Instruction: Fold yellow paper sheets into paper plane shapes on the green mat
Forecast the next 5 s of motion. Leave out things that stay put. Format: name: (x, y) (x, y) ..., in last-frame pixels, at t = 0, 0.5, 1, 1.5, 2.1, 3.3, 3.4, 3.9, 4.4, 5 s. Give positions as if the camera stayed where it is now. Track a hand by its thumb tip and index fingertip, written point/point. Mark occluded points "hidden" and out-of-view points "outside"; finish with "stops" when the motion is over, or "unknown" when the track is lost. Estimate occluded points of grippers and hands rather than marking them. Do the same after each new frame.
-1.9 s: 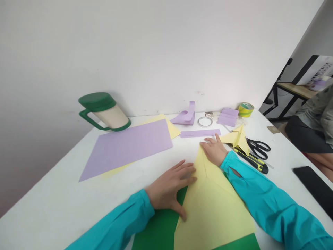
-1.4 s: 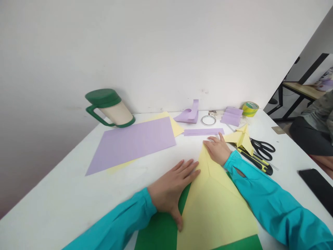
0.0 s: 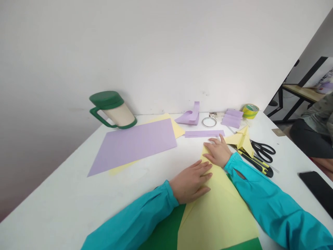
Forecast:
yellow paper sheet with folds: (217, 206) (216, 202) (216, 201) (216, 202) (217, 200) (219, 194) (218, 192) (216, 198) (216, 201) (216, 202)
left hand: (208, 190)/(212, 176) (207, 178)/(209, 181) (208, 175)/(209, 178) (210, 179)/(211, 174) (209, 180)/(211, 176) (208, 179)/(214, 175) (208, 180)/(214, 175) (208, 179)/(210, 165) (210, 180)/(211, 165) (210, 184)/(213, 182)
right hand: (204, 154)/(204, 145) (204, 154)/(203, 145) (204, 154)/(203, 145) (204, 154)/(203, 145) (204, 154)/(203, 145) (202, 155)/(203, 145) (202, 155)/(203, 145) (208, 150)/(203, 145) stops

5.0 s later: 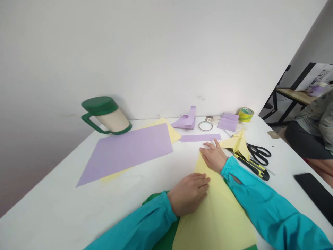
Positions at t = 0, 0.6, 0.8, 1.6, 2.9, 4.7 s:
yellow paper sheet with folds: (213, 209) (213, 211) (213, 210) (211, 209) (211, 182) (205, 173)
left hand: (206, 190)/(210, 187) (203, 178)/(207, 174) (206, 186)/(205, 187) (198, 172)/(194, 162) (202, 200)/(207, 197) (197, 198)/(199, 189)
right hand: (204, 155)/(199, 152) (204, 158)/(197, 152) (203, 158)/(198, 155) (208, 160)/(212, 156) (216, 197)/(211, 194) (218, 186)/(228, 192)

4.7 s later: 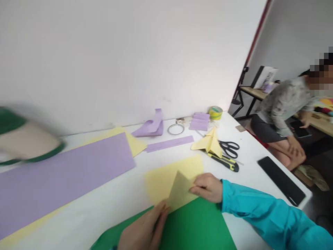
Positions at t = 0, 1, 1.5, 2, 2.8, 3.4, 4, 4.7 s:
yellow paper sheet with folds: (176, 182) (182, 200) (177, 185) (176, 191) (174, 189) (177, 187) stops
left hand: (167, 214)/(170, 202) (171, 239)/(181, 224) (168, 202)/(168, 204) (166, 209)/(168, 221) (165, 209)/(169, 219) (177, 204)/(179, 188) (179, 206)/(179, 185) (181, 207)/(179, 185)
right hand: (190, 193)/(203, 194) (193, 225)/(190, 216) (185, 189)/(197, 193) (184, 193)/(186, 184) (185, 188)/(182, 182) stops

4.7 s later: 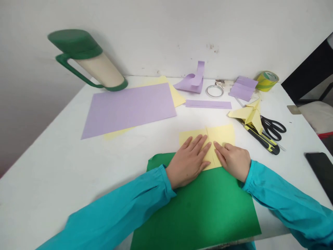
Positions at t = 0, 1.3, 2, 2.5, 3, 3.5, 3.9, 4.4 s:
left hand: (210, 162)/(210, 145) (211, 164)/(211, 145) (211, 164)/(209, 143) (213, 166)/(209, 143) (213, 167)/(209, 143) (212, 168)/(215, 147) (212, 167)/(215, 147) (210, 167)/(213, 147)
right hand: (216, 151)/(214, 143) (216, 152)/(213, 143) (210, 162)/(210, 149) (212, 165)/(209, 149) (216, 167)/(210, 149) (221, 166)/(214, 146) (232, 164)/(226, 135) (212, 162)/(207, 144)

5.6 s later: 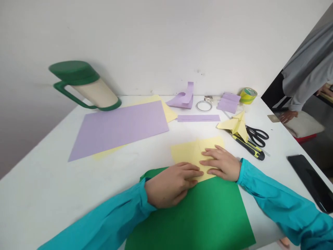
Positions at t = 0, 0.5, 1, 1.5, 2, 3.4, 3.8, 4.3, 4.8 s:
left hand: (190, 186)/(200, 188) (180, 191)/(190, 194) (189, 182)/(200, 182) (182, 186)/(199, 188) (189, 183)/(202, 184) (194, 187)/(196, 153) (202, 170)/(199, 145) stops

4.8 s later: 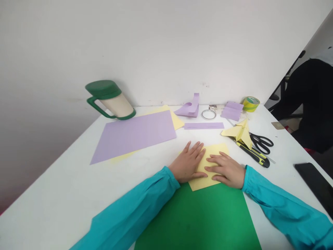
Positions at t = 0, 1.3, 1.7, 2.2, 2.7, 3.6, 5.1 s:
yellow paper sheet with folds: (205, 165) (209, 163) (209, 164) (209, 164) (203, 149) (207, 161) (216, 174)
left hand: (208, 177)/(205, 150) (198, 186)/(200, 180) (200, 180)/(199, 182) (203, 183)/(204, 180) (191, 157)/(195, 156) (189, 164)/(188, 168) (198, 175)/(203, 162)
right hand: (212, 179)/(205, 170) (210, 177)/(207, 163) (214, 179)/(211, 170) (214, 188)/(211, 172) (237, 175)/(245, 155) (218, 177)/(210, 173) (209, 146)/(203, 143)

